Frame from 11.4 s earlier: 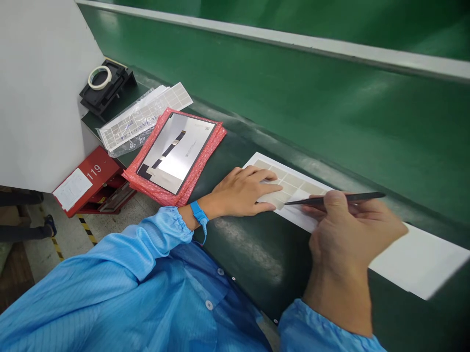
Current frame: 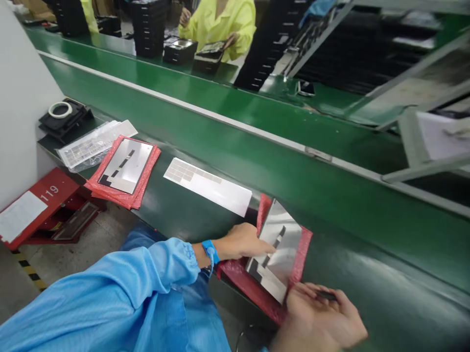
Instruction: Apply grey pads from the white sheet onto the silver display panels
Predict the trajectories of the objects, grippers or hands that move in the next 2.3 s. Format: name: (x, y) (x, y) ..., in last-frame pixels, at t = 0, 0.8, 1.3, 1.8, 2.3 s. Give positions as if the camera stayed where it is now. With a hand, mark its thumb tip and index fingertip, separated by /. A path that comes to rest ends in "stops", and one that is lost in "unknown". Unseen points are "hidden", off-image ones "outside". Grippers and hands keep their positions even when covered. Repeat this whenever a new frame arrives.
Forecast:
black tweezers: (323, 293) (278, 236) (258, 210) (232, 190) (232, 192)
silver display panel on red bubble wrap: (275, 250) (122, 172) (127, 162) stops
left hand: (284, 263)/(267, 254) (123, 174)/(120, 166) (200, 197)/(199, 190) (204, 203)/(207, 193) (204, 203)/(208, 194)

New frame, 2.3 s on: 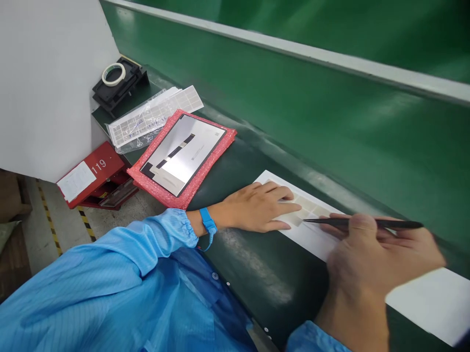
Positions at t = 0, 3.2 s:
small grey pad: (295, 219) outside
left hand: (286, 223)/(297, 209) outside

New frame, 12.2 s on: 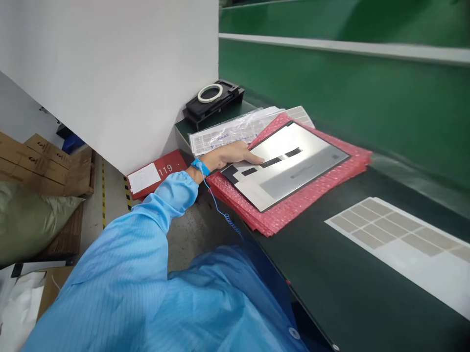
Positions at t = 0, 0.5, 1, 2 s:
black tweezers: hidden hidden (316, 227) (320, 255)
silver display panel on red bubble wrap: (285, 164) (288, 167) (270, 162) (289, 189)
left hand: (266, 166)/(261, 165) (261, 173)/(244, 164) (264, 154)/(248, 156) (274, 181)/(273, 181)

